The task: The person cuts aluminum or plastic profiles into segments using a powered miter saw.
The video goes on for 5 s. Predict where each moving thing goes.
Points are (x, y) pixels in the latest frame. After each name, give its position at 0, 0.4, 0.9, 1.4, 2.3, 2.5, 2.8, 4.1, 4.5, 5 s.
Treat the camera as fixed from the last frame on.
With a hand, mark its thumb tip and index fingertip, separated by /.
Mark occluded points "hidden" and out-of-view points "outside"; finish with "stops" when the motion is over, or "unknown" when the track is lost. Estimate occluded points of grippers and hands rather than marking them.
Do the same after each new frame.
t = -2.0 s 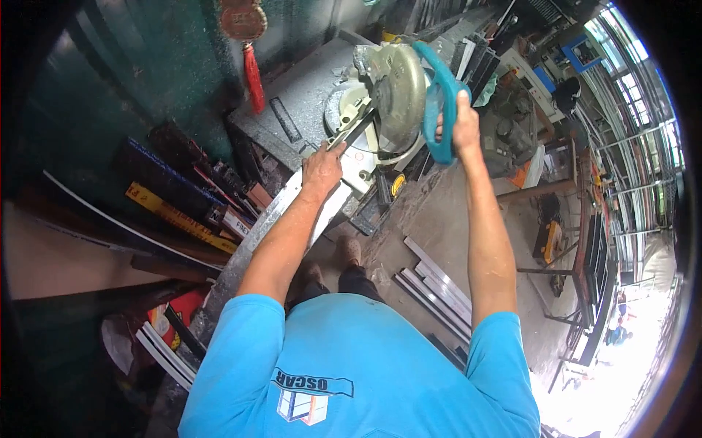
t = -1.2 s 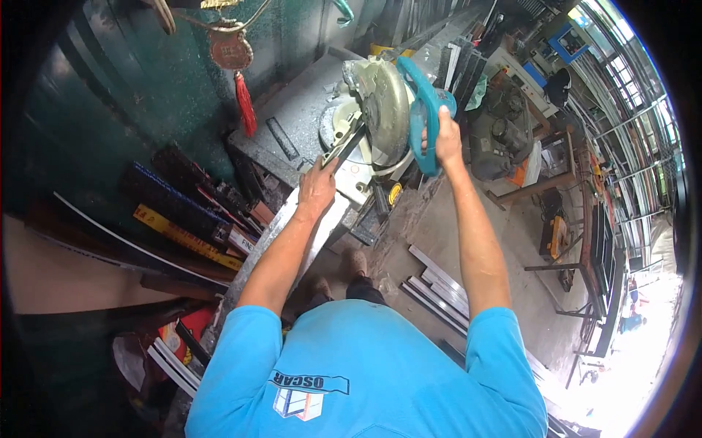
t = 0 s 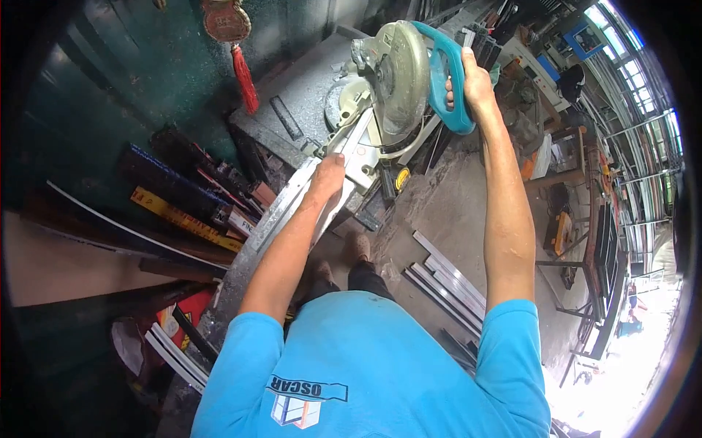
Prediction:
miter saw with teal handle: (409, 77) (409, 84) (407, 86) (407, 85) (405, 93) (404, 94) (404, 95) (404, 94) (406, 83) (407, 69)
black and white aluminum profile: (338, 164) (340, 159) (340, 159) (341, 159) (341, 158) (341, 159) (341, 159) (340, 170) (314, 211) (304, 227)
left hand: (340, 153)/(340, 159) (342, 151)/(344, 160) (342, 151)/(344, 159) (343, 150)/(344, 159) (343, 150)/(344, 158) (342, 148)/(342, 158) (343, 149)/(343, 157) (341, 154)/(345, 168) (305, 202)/(322, 219) (289, 227)/(311, 248)
right hand: (468, 48)/(448, 74) (467, 63)/(446, 88) (467, 67)/(444, 92) (467, 67)/(444, 92) (461, 85)/(442, 103) (460, 87)/(442, 103) (461, 89)/(441, 104) (461, 88)/(441, 104) (470, 56)/(447, 79) (459, 76)/(467, 50)

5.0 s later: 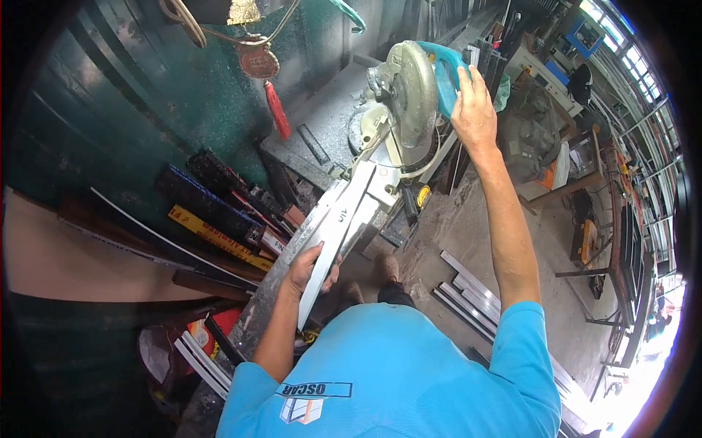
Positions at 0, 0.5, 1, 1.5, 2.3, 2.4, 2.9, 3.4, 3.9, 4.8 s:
black and white aluminum profile: (332, 241) (336, 242) (331, 254) (331, 250) (328, 241) (294, 252) (244, 359) (237, 344) stops
slim white and black aluminum profile: (207, 359) (207, 359) (207, 359) (207, 359) (207, 359) (207, 359) (207, 359) (214, 377) (237, 291) (360, 171)
left hand: (319, 240)/(338, 259) (320, 248)/(340, 266) (318, 259)/(337, 275) (320, 265)/(322, 289) (320, 292)/(316, 288) (310, 303)/(304, 296) (268, 370)/(246, 367) (231, 379)/(222, 384) (255, 320)/(238, 301) (360, 185)/(366, 164)
right hand: (460, 93)/(463, 68) (386, 178)/(378, 161) (389, 172)/(384, 175) (364, 209)/(362, 193) (379, 174)/(364, 184) (347, 197)/(341, 203) (296, 285)/(298, 284) (304, 289)/(306, 284) (326, 283)/(328, 275) (476, 225)/(469, 210)

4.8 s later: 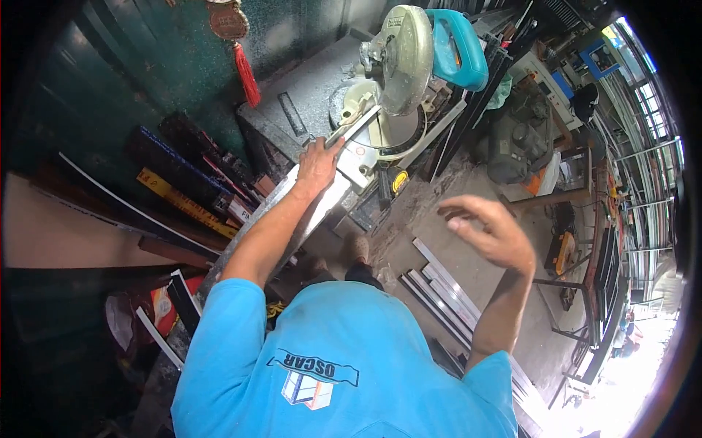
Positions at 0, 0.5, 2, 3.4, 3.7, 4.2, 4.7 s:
miter saw with teal handle: (415, 59) (417, 57) (421, 64) (417, 69) (417, 69) (414, 80) (409, 86)
right hand: (450, 226)/(444, 208) (453, 4)/(472, 12) (465, 15)/(454, 38) (463, 29)/(445, 52) (464, 30)/(449, 51) (466, 49)/(449, 71) (466, 62)/(448, 80)

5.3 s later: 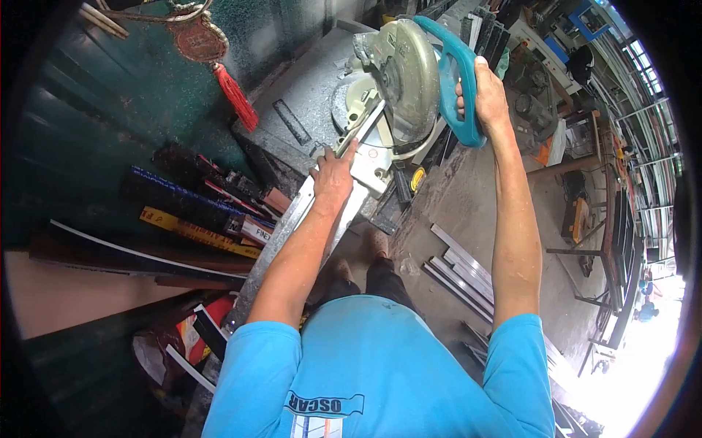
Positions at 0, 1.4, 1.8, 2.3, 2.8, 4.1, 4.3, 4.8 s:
miter saw with teal handle: (417, 81) (415, 81) (415, 83) (415, 85) (415, 93) (417, 77) (416, 80) (411, 96)
right hand: (480, 58)/(460, 74) (480, 61)/(460, 78) (480, 64)/(460, 79) (480, 69)/(460, 87) (476, 88)/(456, 97) (481, 47)/(460, 67) (480, 55)/(460, 73) (471, 104)/(452, 113)

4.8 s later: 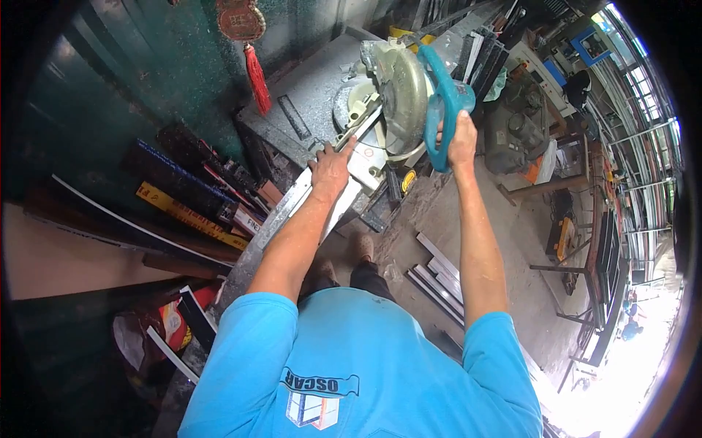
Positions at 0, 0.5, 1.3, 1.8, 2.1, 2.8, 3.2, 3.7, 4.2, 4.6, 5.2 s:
miter saw with teal handle: (410, 101) (422, 78) (425, 69) (425, 73) (421, 74) (415, 84) (414, 85) (414, 85) (415, 89) (413, 91) (413, 96)
slim white and black aluminum profile: (344, 148) (332, 169) (310, 205) (317, 215) (337, 181) (358, 158) stops
left hand: (340, 162)/(353, 138) (320, 186)/(326, 165) (297, 213)/(311, 203) (329, 209)/(322, 195) (347, 171)/(341, 163) (365, 158)/(357, 162) stops
right hand: (464, 111)/(446, 118) (477, 40)/(458, 60) (478, 38)/(459, 55) (478, 38)/(458, 56) (477, 39)/(457, 58) (478, 64)/(458, 82) (478, 65)/(458, 86) (478, 69)/(457, 90) (476, 76)/(455, 92) (475, 83)/(454, 100) (471, 94)/(451, 105)

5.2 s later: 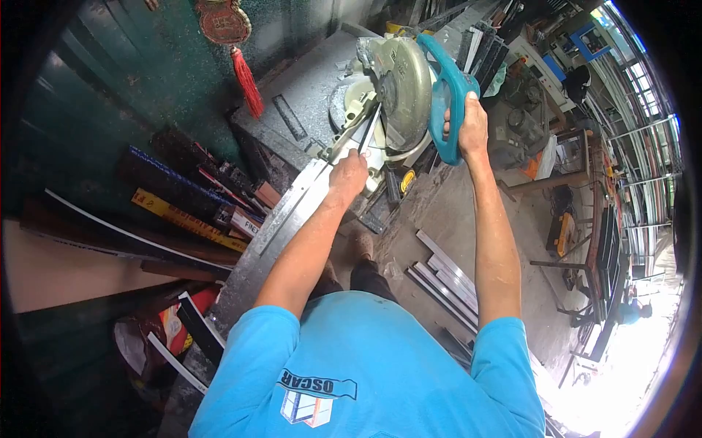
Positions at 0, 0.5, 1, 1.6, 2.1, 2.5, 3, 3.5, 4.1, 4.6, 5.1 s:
miter saw with teal handle: (411, 95) (412, 96) (413, 96) (419, 63) (420, 64) (420, 64) (419, 65) (414, 83) stops
slim white and black aluminum profile: (356, 159) (357, 159) (351, 174) (324, 196) (336, 181) (338, 152) (340, 148) stops
left hand: (363, 156)/(355, 160) (363, 156)/(355, 159) (359, 164)/(351, 170) (317, 189)/(331, 192) (340, 186)/(344, 165) (342, 158)/(347, 143) stops
right hand: (473, 93)/(451, 104) (470, 100)/(450, 109) (473, 90)/(452, 101) (483, 15)/(459, 38) (484, 13)/(463, 37) unknown

